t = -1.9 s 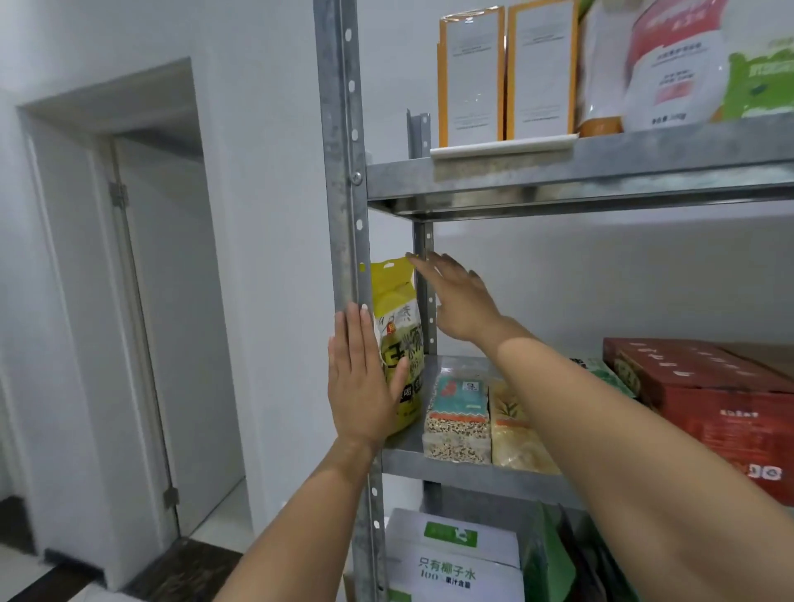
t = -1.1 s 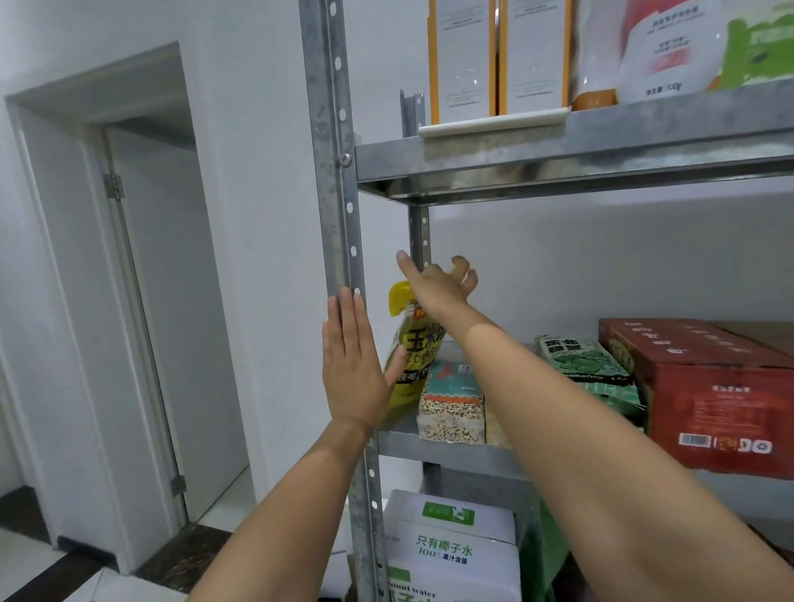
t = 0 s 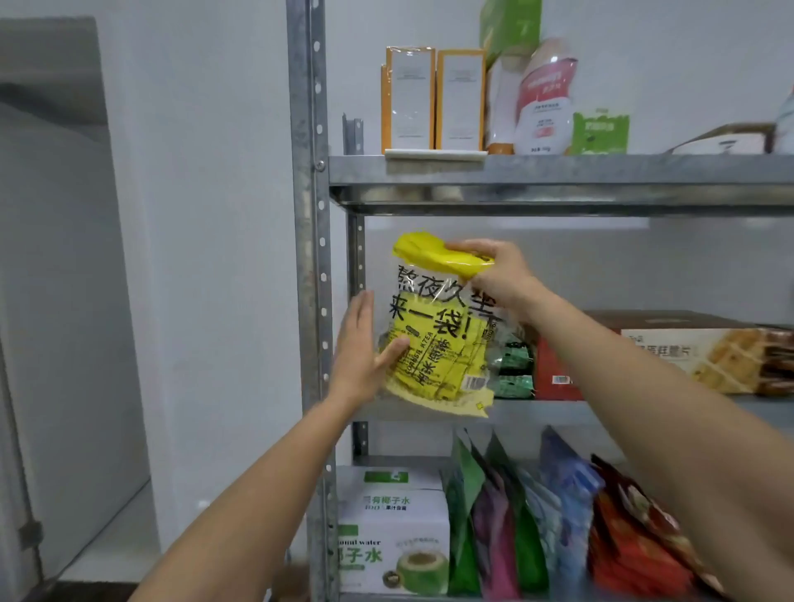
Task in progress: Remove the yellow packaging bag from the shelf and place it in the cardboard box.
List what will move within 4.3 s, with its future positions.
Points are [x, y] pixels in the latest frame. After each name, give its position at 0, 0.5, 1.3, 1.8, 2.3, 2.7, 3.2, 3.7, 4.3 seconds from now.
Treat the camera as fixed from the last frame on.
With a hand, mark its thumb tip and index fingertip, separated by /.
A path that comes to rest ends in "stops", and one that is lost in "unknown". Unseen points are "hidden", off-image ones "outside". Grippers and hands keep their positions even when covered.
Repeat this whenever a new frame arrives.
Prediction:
yellow corn silk tea bag: [440, 325] [484, 363] [596, 409] [661, 420] [707, 440] [703, 435] [679, 431] [721, 460] [751, 441]
left hand: [411, 331]/[373, 291] [486, 395]/[459, 386] [577, 364]/[484, 295] [595, 360]/[583, 362] [741, 467]/[709, 445] [713, 367]/[681, 381] [706, 472]/[629, 449] [701, 451]/[604, 408] [704, 427]/[675, 398]
right hand: [474, 285]/[447, 246] [542, 311]/[607, 274] [615, 494]/[628, 474] [668, 472]/[667, 452] [714, 469]/[713, 430] [705, 490]/[708, 451] [715, 539]/[716, 508] [751, 510]/[714, 501] [781, 444]/[749, 435]

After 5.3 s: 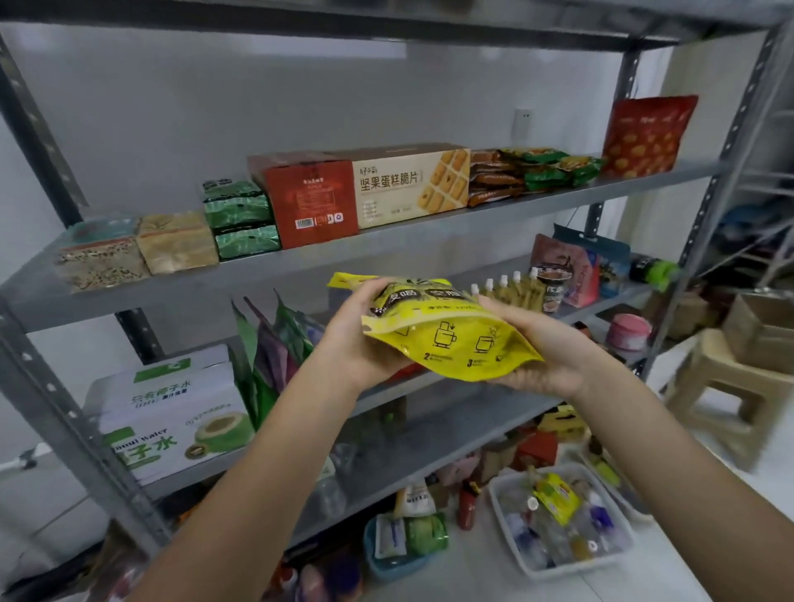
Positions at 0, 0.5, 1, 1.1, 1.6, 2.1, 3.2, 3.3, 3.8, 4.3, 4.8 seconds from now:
yellow corn silk tea bag: [440, 329] [522, 306] [682, 306] [733, 302] outside outside outside outside outside [775, 284] [765, 300]
left hand: [395, 282]/[427, 297] [477, 356]/[439, 321] [687, 373]/[661, 330] [736, 359]/[712, 327] outside/[784, 302] outside outside outside outside [758, 285]/[748, 286] [756, 300]/[744, 297]
right hand: [477, 304]/[453, 319] [520, 370]/[565, 322] [709, 345]/[718, 316] [760, 349]/[759, 325] outside outside outside outside outside [791, 293]/outside [778, 308]/[782, 310]

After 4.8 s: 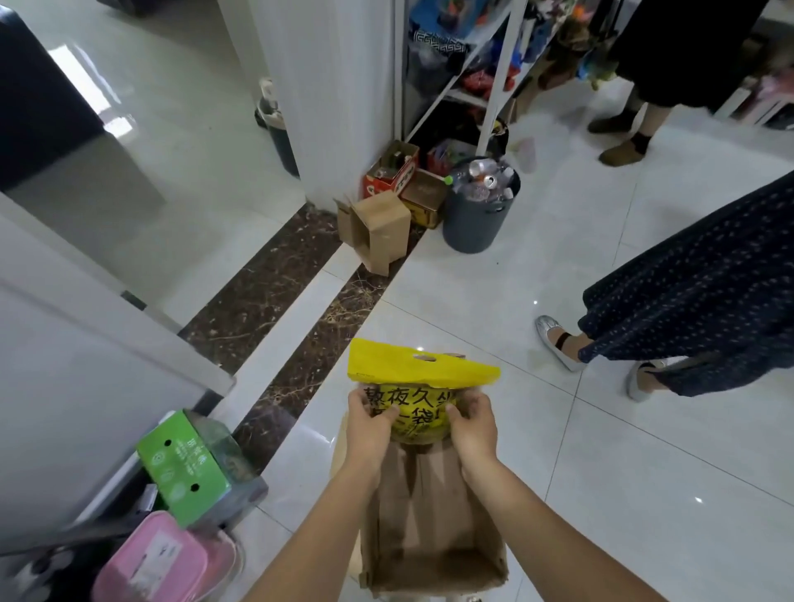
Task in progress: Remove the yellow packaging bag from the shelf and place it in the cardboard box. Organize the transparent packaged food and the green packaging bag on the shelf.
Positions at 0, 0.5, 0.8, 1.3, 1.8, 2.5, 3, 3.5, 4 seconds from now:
yellow corn silk tea bag: [419, 391] [417, 402] [418, 401] [418, 425] [408, 449] [408, 449] hidden hidden hidden
left hand: [396, 411]/[378, 388] [395, 419]/[379, 400] [395, 418]/[379, 400] [378, 443]/[360, 403] outside unknown
right hand: [447, 406]/[457, 396] [444, 413]/[455, 395] [439, 409]/[459, 391] [440, 437]/[441, 427] outside unknown

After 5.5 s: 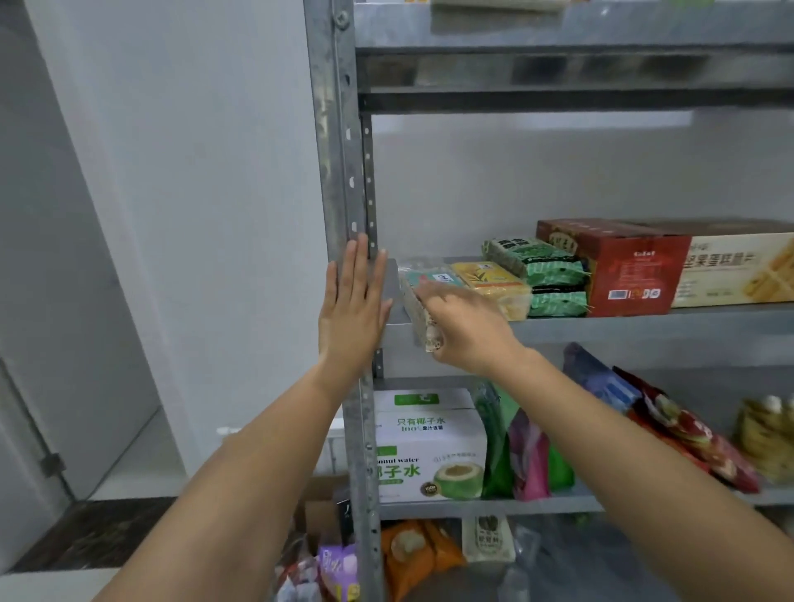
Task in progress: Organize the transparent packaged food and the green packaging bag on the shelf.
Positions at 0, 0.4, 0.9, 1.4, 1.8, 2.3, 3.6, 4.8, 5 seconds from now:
clear quinoa pack with teal label: [424, 298] [475, 336] [573, 352] [774, 421] [714, 431] [713, 422] [650, 446] [442, 379] [430, 325]
left hand: [386, 294]/[374, 247] [420, 294]/[426, 309] [583, 285]/[572, 315] outside/[696, 343] [774, 389]/[677, 365] outside/[697, 362] [646, 415]/[604, 397] [410, 370]/[440, 395] [400, 302]/[415, 335]
right hand: [436, 335]/[417, 285] [483, 401]/[463, 345] [626, 434]/[592, 388] outside [768, 562]/[709, 467] [718, 560]/[707, 465] [689, 580]/[697, 469] [551, 393]/[519, 416] [550, 346]/[540, 340]

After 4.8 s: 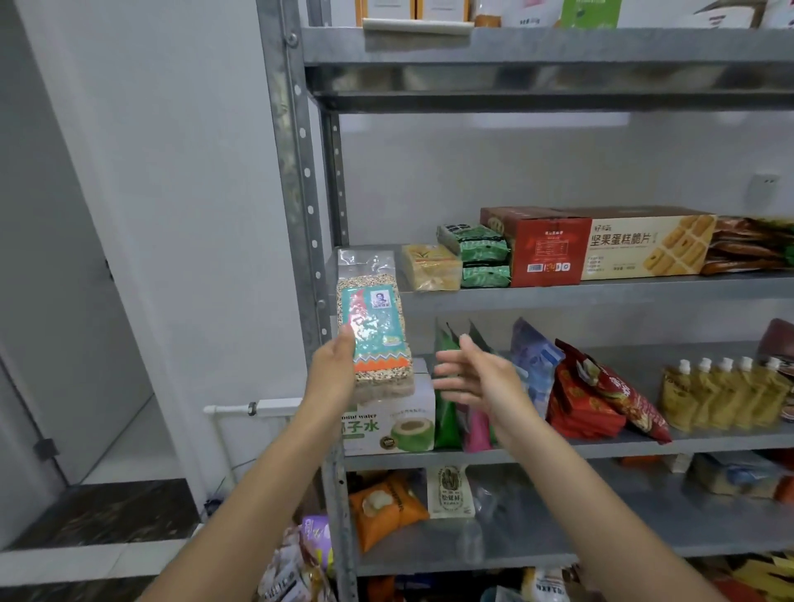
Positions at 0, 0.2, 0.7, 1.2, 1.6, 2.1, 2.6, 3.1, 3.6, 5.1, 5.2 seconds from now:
clear quinoa pack with teal label: [373, 329] [371, 291] [385, 272] [387, 271] stops
clear millet pack with yellow label: [431, 267] [431, 267] [426, 268] [430, 273] [446, 307] [443, 385] [445, 397] [439, 368] [467, 331] [471, 330] [473, 329]
left hand: [347, 321]/[373, 342] [346, 272]/[361, 300] [371, 244]/[364, 259] [388, 243]/[385, 253] [390, 249]/[374, 230] [426, 343]/[436, 356] [424, 355]/[434, 356] [428, 355]/[431, 348] [461, 344]/[463, 336] [473, 316]/[458, 307] [474, 315]/[459, 305]
right hand: [458, 338]/[436, 358] [467, 306]/[463, 304] [426, 304]/[422, 255] [435, 294]/[424, 247] [467, 355]/[445, 295] [446, 418]/[438, 378] [435, 466]/[441, 434] [437, 429]/[441, 398] [474, 378]/[466, 358] [501, 355]/[496, 336] [512, 345]/[488, 349]

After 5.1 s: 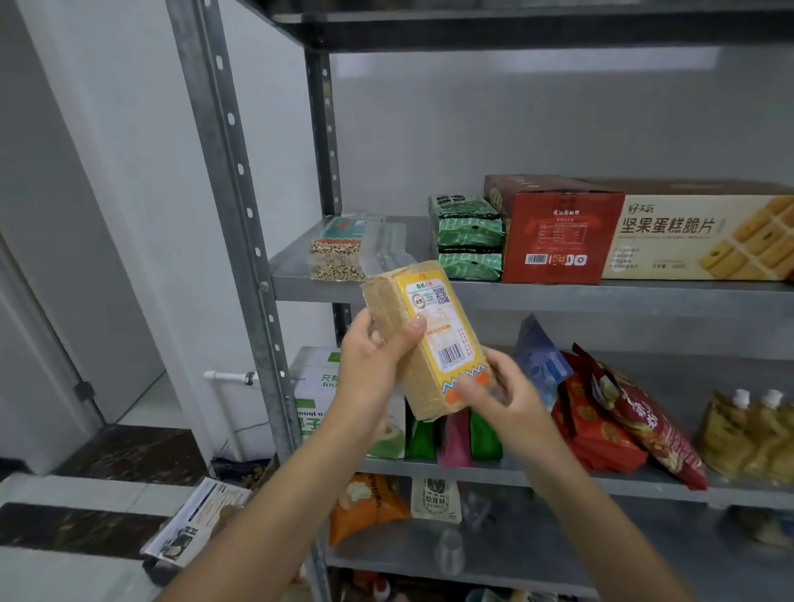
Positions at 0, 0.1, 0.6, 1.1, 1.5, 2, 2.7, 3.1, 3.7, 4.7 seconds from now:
clear millet pack with yellow label: [428, 338] [431, 336] [430, 338] [423, 333] [409, 295] [414, 279] [402, 253] [401, 242] stops
green mung bean bag: [466, 220] [466, 220] [466, 220] [466, 220] [466, 220] [466, 220] [466, 220] [466, 220] [474, 231] [480, 334]
left hand: [424, 322]/[411, 306] [422, 321]/[413, 304] [446, 310]/[441, 313] [403, 292]/[420, 303] [390, 239]/[393, 273] [355, 240]/[354, 228] [353, 237]/[357, 221] [352, 238]/[357, 220] [352, 238]/[357, 220] [456, 277]/[465, 290]
right hand: [448, 382]/[461, 348] [470, 367]/[448, 363] [437, 387]/[474, 337] [441, 380]/[427, 374] [415, 336]/[412, 327] [405, 296]/[414, 306] [397, 260]/[470, 211] [398, 238]/[447, 167] [460, 270]/[469, 223] [444, 425]/[490, 338]

